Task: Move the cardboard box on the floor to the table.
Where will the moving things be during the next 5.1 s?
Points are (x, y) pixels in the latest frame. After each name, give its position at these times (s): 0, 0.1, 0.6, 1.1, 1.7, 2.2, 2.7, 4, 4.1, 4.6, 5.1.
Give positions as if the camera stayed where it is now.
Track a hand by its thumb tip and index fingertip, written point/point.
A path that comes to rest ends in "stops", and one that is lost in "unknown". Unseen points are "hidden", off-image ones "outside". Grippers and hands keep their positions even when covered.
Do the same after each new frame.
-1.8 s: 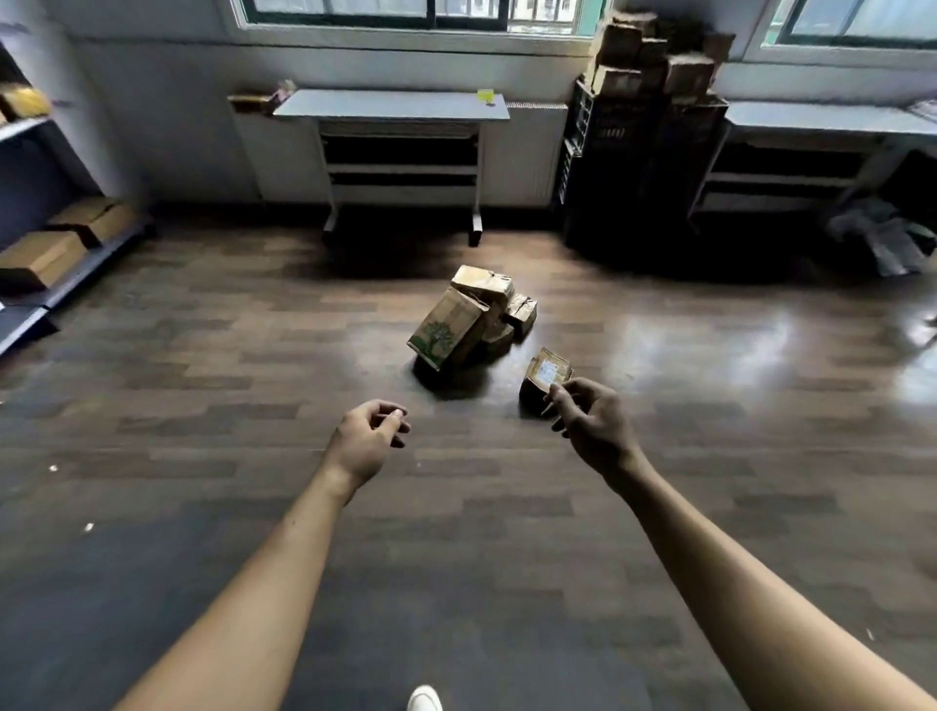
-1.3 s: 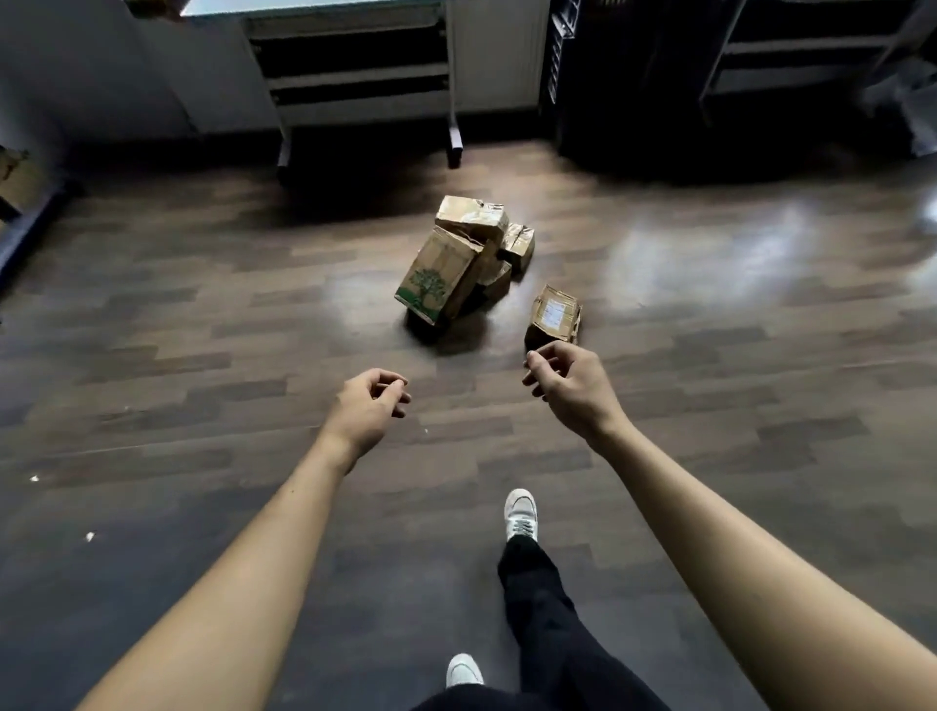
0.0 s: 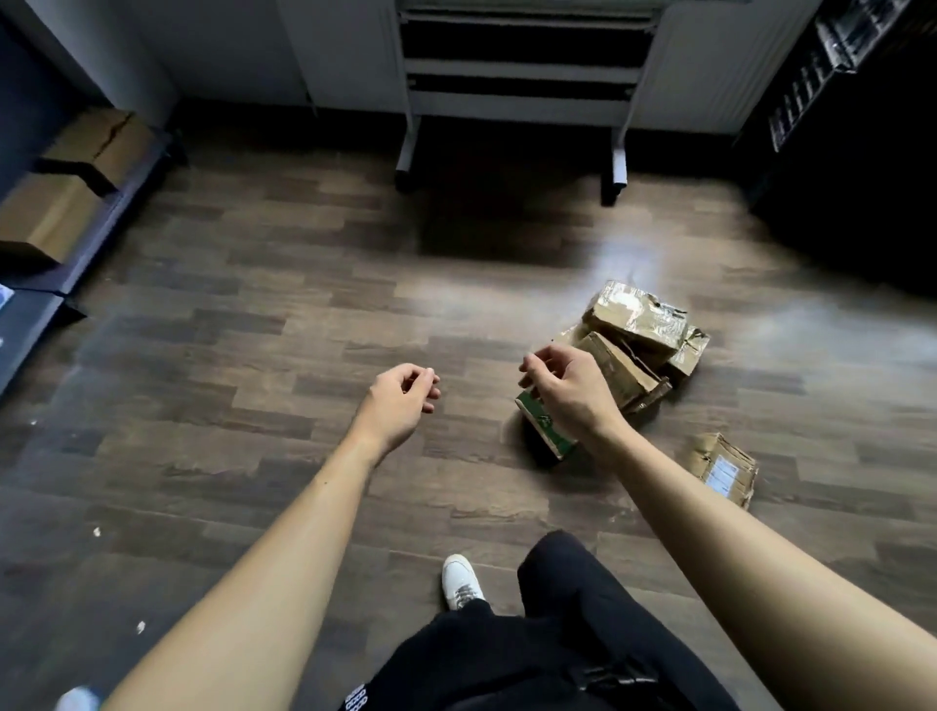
crumpled taped cardboard box: (638, 320) (638, 320) (638, 320) (638, 320) (638, 320) (638, 320) (638, 320) (653, 288) (665, 274) (747, 161) (773, 104)
left hand: (426, 372)/(435, 387) (420, 335)/(429, 347) (421, 161)/(426, 174) (485, 84)/(487, 94) (564, 66)/(563, 77) (671, 64)/(665, 75) (699, 166)/(699, 166) (658, 270)/(660, 263) (672, 253)/(671, 247) (735, 122)/(751, 127) (717, 72)/(758, 69)
right hand: (526, 357)/(523, 374) (514, 320)/(511, 338) (488, 142)/(483, 155) (531, 78)/(523, 88) (596, 86)/(584, 88) (690, 75)/(676, 83) (690, 178)/(680, 172) (646, 282)/(651, 317) (656, 267)/(662, 303) (746, 158)/(713, 210) (763, 92)/(741, 150)

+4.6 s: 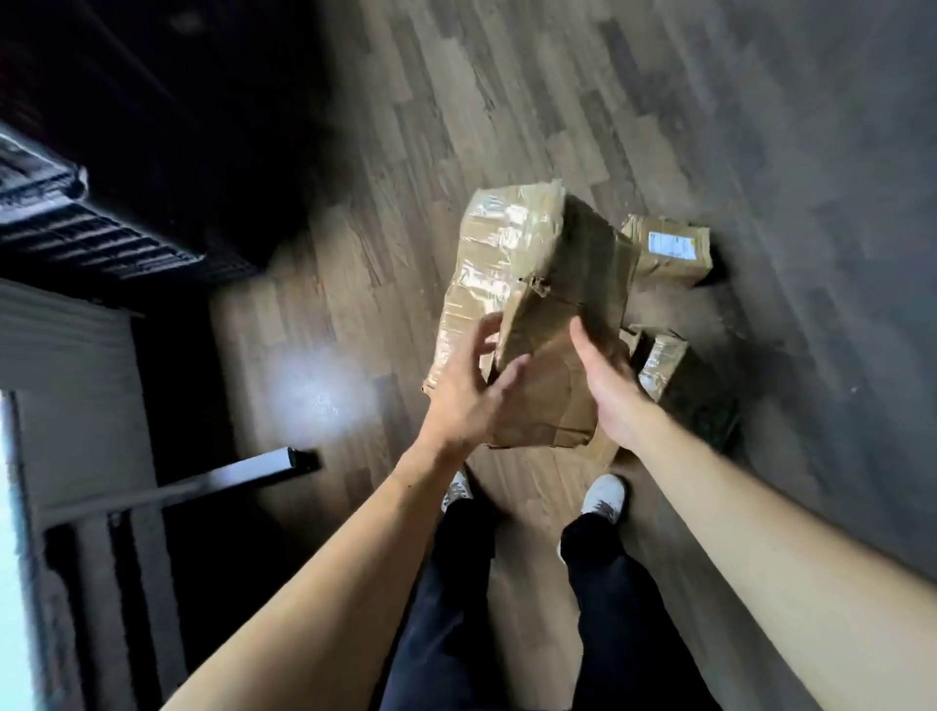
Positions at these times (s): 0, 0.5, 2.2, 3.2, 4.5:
crumpled taped cardboard box: (530, 311) (594, 304) outside outside outside
left hand: (530, 356)/(515, 323) (552, 447)/(554, 359) outside outside unknown
right hand: (564, 316)/(589, 338) (637, 335)/(631, 334) outside outside outside

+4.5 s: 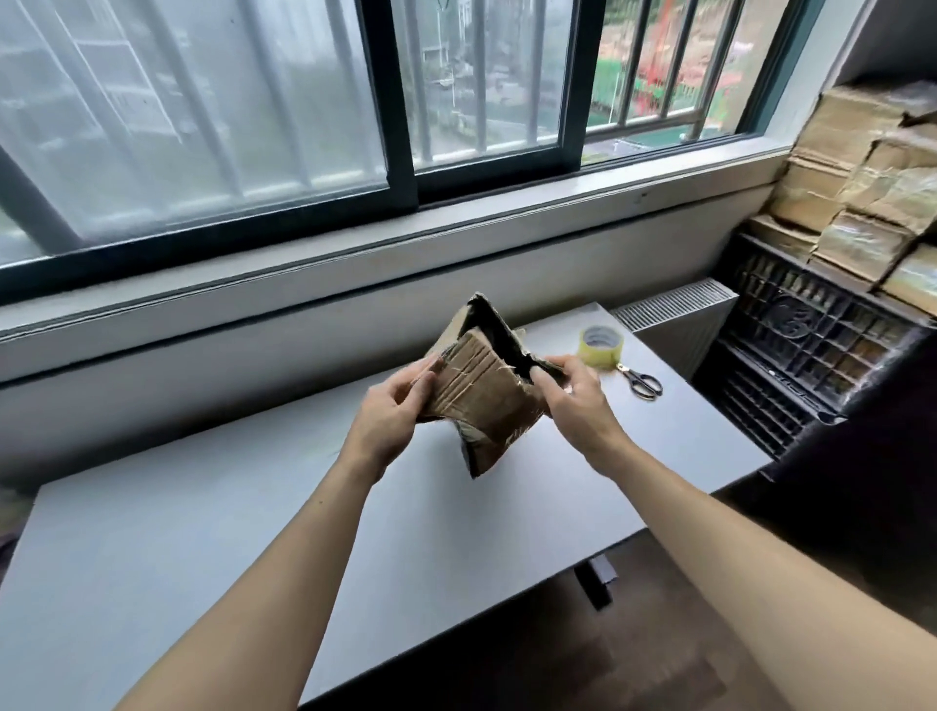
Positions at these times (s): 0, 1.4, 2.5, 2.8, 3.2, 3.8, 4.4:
crumpled taped cardboard box: (483, 384) (463, 354) (440, 339) stops
left hand: (433, 375)/(444, 362) (455, 336)/(391, 341) (474, 365)/(469, 362) (635, 491)/(640, 487) outside outside outside
right hand: (529, 370)/(530, 370) (528, 307)/(527, 312) (592, 381)/(587, 386) (748, 556)/(737, 560) outside outside outside

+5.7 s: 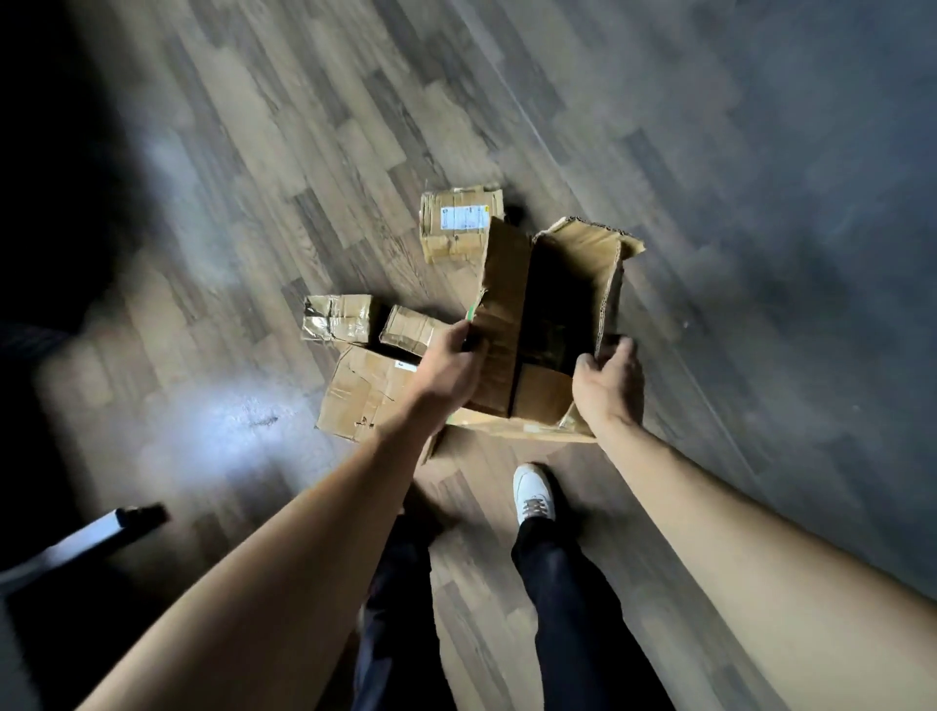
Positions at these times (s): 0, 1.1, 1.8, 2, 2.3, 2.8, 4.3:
cardboard box with green tree print: (545, 330) outside hidden hidden hidden hidden hidden
left hand: (479, 347)/(494, 345) outside unknown
right hand: (590, 360)/(606, 352) outside unknown

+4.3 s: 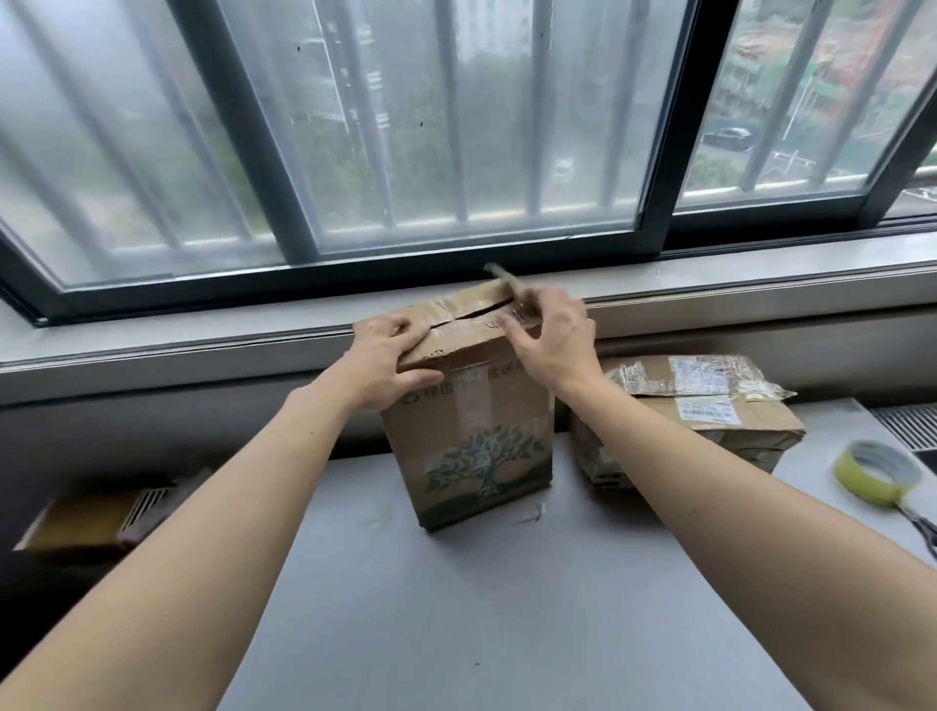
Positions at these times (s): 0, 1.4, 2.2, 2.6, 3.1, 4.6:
left hand: (440, 373)/(424, 324) outside unknown
right hand: (501, 314)/(525, 291) outside unknown

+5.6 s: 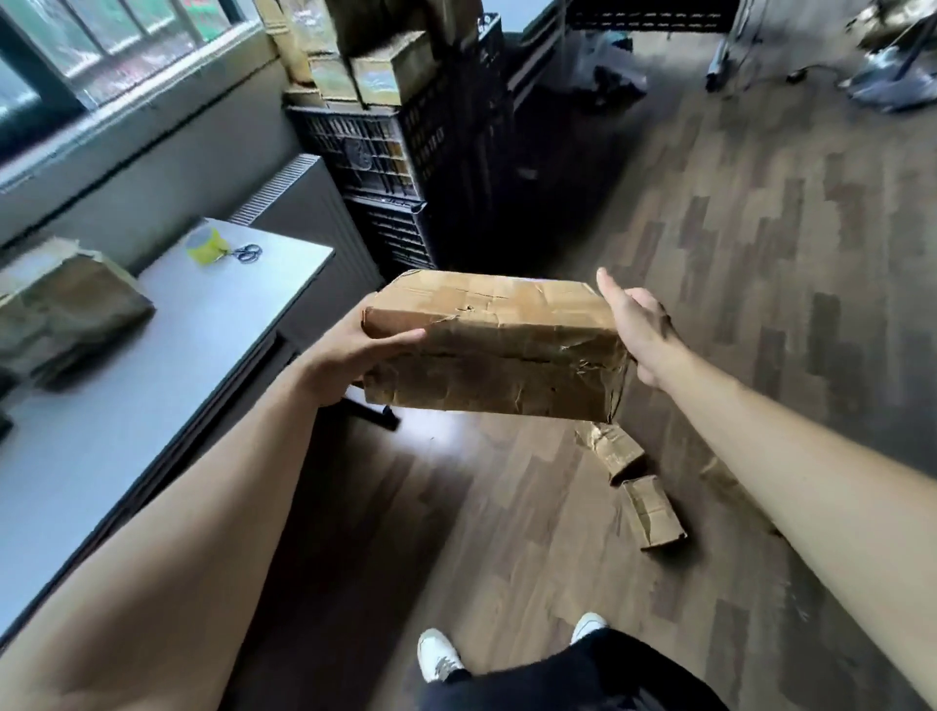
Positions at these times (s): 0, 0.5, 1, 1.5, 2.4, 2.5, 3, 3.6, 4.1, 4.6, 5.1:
wide flat brown cardboard box: (495, 344) (328, 338) (231, 359) (112, 396) (145, 369) (153, 371) (168, 366) (117, 367) (117, 367) hidden hidden
left hand: (429, 339)/(431, 306) (183, 376)/(174, 374) outside outside outside outside outside (82, 285)/(88, 274) (372, 395)/(377, 391) (559, 407)/(562, 401) (632, 418)/(636, 412)
right hand: (603, 266)/(601, 297) (325, 337)/(348, 289) (181, 309)/(184, 318) (6, 303)/(36, 287) outside/(18, 250) outside/(18, 249) outside/(19, 243) (158, 275)/(149, 284) (438, 390)/(427, 403) (637, 440)/(634, 449) (687, 441)/(692, 450)

